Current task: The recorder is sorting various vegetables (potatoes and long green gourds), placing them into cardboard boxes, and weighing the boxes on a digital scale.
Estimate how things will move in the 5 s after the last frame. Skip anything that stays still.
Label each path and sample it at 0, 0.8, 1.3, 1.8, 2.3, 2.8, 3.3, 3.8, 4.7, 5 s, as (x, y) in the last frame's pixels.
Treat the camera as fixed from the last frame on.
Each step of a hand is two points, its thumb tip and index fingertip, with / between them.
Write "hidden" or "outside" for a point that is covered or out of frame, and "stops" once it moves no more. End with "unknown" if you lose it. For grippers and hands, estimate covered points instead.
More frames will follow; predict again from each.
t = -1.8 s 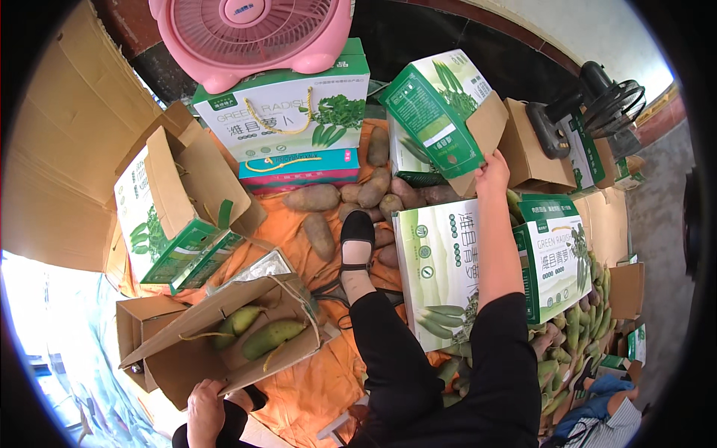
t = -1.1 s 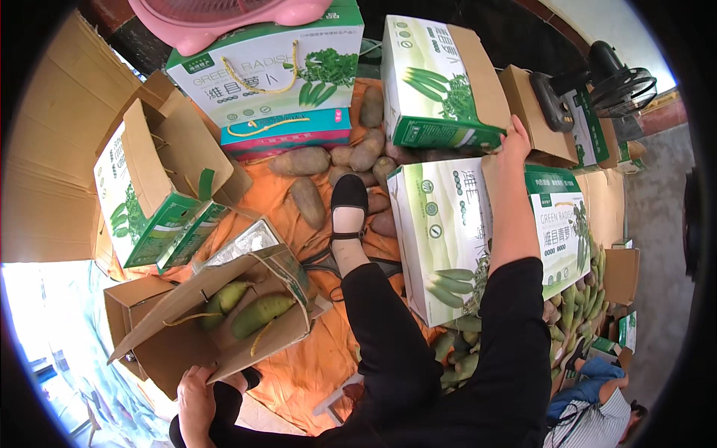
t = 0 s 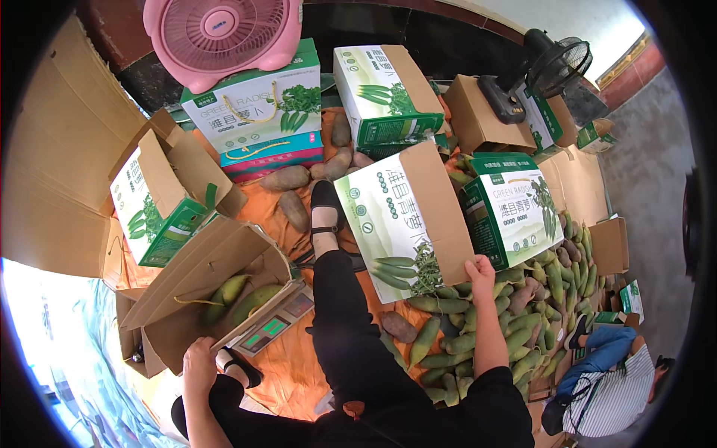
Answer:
green and white radish carton: (403, 224) (415, 56) (419, 74) stops
green and white radish carton: (512, 211) (512, 211) (512, 211) (504, 200) (501, 196) (479, 192) (480, 193) (483, 192) (453, 243) (431, 275)
right hand: (467, 263)/(468, 261) (491, 86)/(486, 88) (538, 235)/(553, 239) (459, 246)/(456, 241) (536, 230)/(544, 236) (454, 272)/(463, 268) (527, 216)/(538, 223) (523, 223)/(546, 220) (495, 310)/(492, 302) (482, 321)/(478, 318)

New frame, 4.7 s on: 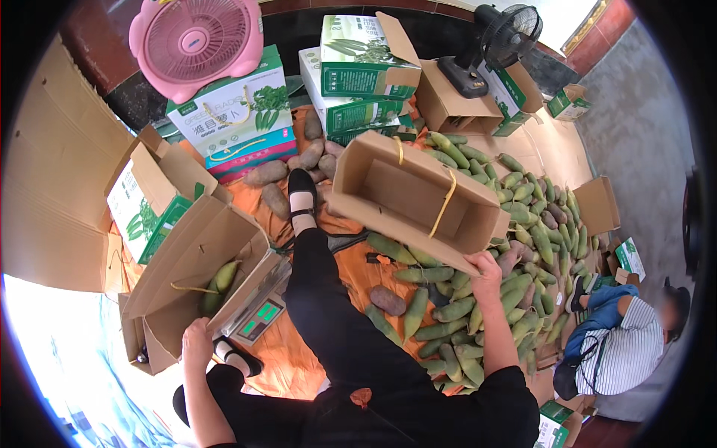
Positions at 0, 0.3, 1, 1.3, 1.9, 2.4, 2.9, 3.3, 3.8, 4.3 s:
green and white radish carton: (417, 202) (403, 240) (401, 239) (405, 240) (379, 48) (355, 14) (359, 55) stops
left hand: (210, 334)/(209, 326) (211, 334)/(209, 330) (212, 331)/(211, 327) (212, 331)/(212, 327) (211, 331)/(211, 328) (208, 334)/(209, 332) (208, 333)/(209, 327) (208, 330)/(208, 320) (197, 345)/(195, 330) (198, 346)/(194, 330)
right hand: (473, 265)/(469, 257) (465, 281)/(461, 279) (355, 250)/(349, 252) (381, 246)/(383, 241) (480, 124)/(487, 101) (447, 10)/(463, 8) (383, 144)/(380, 137) (383, 277)/(380, 273) (391, 306)/(391, 297) (387, 307)/(392, 283)

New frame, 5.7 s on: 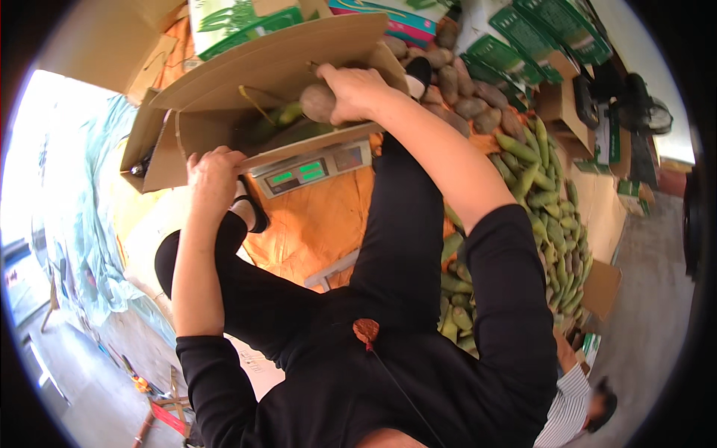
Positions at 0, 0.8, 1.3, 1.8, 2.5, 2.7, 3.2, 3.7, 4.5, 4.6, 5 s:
open brown cardboard box with rope handles: (280, 99) (292, 95) (290, 87) (291, 92) (279, 98) (279, 98) (276, 99) (283, 94) (284, 89) stops
reddish-brown potato: (318, 102) (342, 102) stops
long green gourd: hidden (407, 244) (408, 238) (436, 209) (496, 143) (516, 89) (298, 98) (280, 121) stops
left hand: (233, 167)/(242, 161) (234, 166)/(235, 144) (241, 170)/(239, 149) (245, 168)/(252, 158) (232, 176)/(244, 168) (232, 173)/(244, 165) (235, 170)/(245, 165) (238, 164)/(242, 149) (235, 161)/(226, 146) (238, 159)/(229, 145) (243, 163)/(238, 154)
right hand: (332, 116)/(323, 75) (434, 243)/(439, 243) (405, 236)/(418, 223) (403, 230)/(412, 226) (512, 157)/(532, 140) (566, 119)/(584, 99) (290, 109)/(284, 69) (461, 108)/(461, 99) (455, 229)/(461, 230) (458, 229)/(460, 230) (464, 218)/(463, 220)

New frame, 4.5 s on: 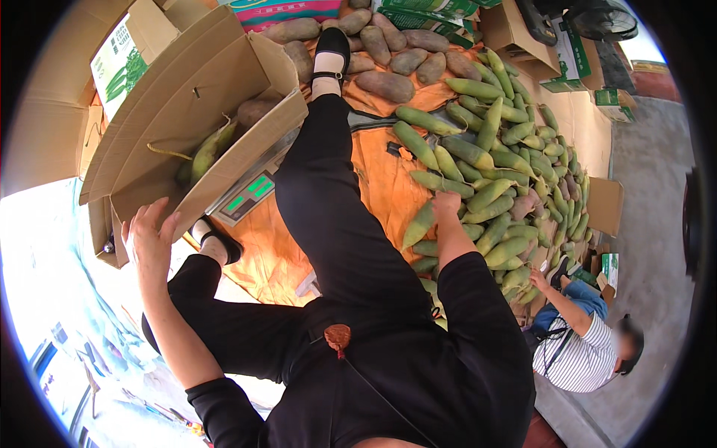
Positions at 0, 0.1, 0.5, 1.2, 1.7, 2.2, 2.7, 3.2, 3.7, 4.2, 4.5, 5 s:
open brown cardboard box with rope handles: (196, 125) (201, 125) (197, 124) (193, 134) (192, 146) (192, 137) (201, 126) (204, 124) (199, 133) (192, 136) (189, 138) (184, 140)
long green gourd: (416, 146) (416, 146) (421, 147) (415, 111) (121, 160) (202, 181) stops
long green gourd: (440, 184) (440, 184) (440, 184) (440, 184) (440, 184) (440, 184) (440, 184) (439, 184) (442, 191) (423, 180) (418, 147) (298, 25)
left hand: (174, 215)/(164, 203) (177, 212)/(166, 200) (183, 213)/(178, 205) (180, 216)/(180, 208) (176, 217)/(179, 212) (177, 219)/(172, 206) (178, 209)/(172, 199) (176, 203)/(168, 193) (182, 198)/(173, 190) (187, 205)/(177, 199) (192, 207)/(183, 202) (193, 211)/(185, 208)
right hand: (439, 194)/(446, 192) (442, 193)/(444, 193) (445, 180)/(444, 182) (499, 73)/(495, 70) (85, 52)/(80, 69) (363, 59)/(356, 56) (407, 204)/(405, 202) (448, 184)/(446, 185) (426, 195)/(428, 179) (422, 186)/(421, 168) (425, 147)/(434, 131) (328, 39)/outside

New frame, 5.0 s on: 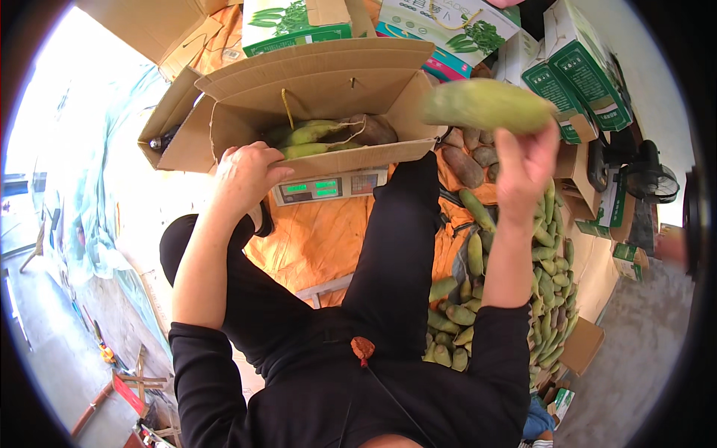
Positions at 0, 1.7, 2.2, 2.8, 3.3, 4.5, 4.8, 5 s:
open brown cardboard box with rope handles: (319, 110) (372, 128) (347, 120) (332, 104) (320, 108) stops
long green gourd: (487, 106) (361, 135) stops
long green gourd: (443, 289) (443, 289) (432, 269) (435, 254) (483, 164) (285, 143) (303, 122) (302, 121)
left hand: (288, 171)/(278, 163) (275, 161)/(272, 147) (275, 165)/(271, 151) (271, 178)/(270, 165) (273, 173)/(275, 161) (274, 151)/(273, 139) (271, 142)/(271, 130) (270, 133)/(270, 117)
right hand: (500, 129)/(527, 96) (420, 299)/(424, 297) (423, 280)/(429, 284) (420, 261)/(428, 263) (478, 184)/(495, 162) (440, 100)/(442, 91) (445, 109)/(448, 103) (440, 110)/(443, 104)

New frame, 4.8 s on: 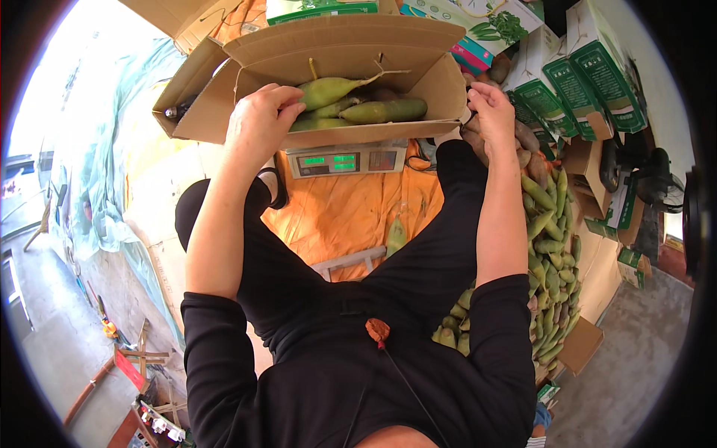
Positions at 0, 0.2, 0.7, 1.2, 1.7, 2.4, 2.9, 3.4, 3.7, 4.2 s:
open brown cardboard box with rope handles: (348, 84) (348, 82) (348, 82) (347, 79) (349, 86) (265, 78) (165, 243) (214, 317) (209, 306) (209, 306)
left hand: (297, 107)/(298, 96) (297, 98)/(298, 83) (235, 61)/(218, 53) (245, 98)/(227, 114) (259, 109)/(246, 124) (182, 139)/(184, 147) (158, 307)/(159, 309) (197, 343)/(199, 343) (173, 338)/(175, 335) (129, 291)/(127, 281)
right hand: (470, 90)/(472, 85) (465, 90)/(467, 86) (450, 94)/(459, 96) (450, 93)/(461, 100) (451, 96)/(457, 106) (385, 47)/(392, 58) (204, 187)/(211, 185) (211, 275)/(218, 270) (178, 247)/(185, 243) (412, 91)/(409, 96)

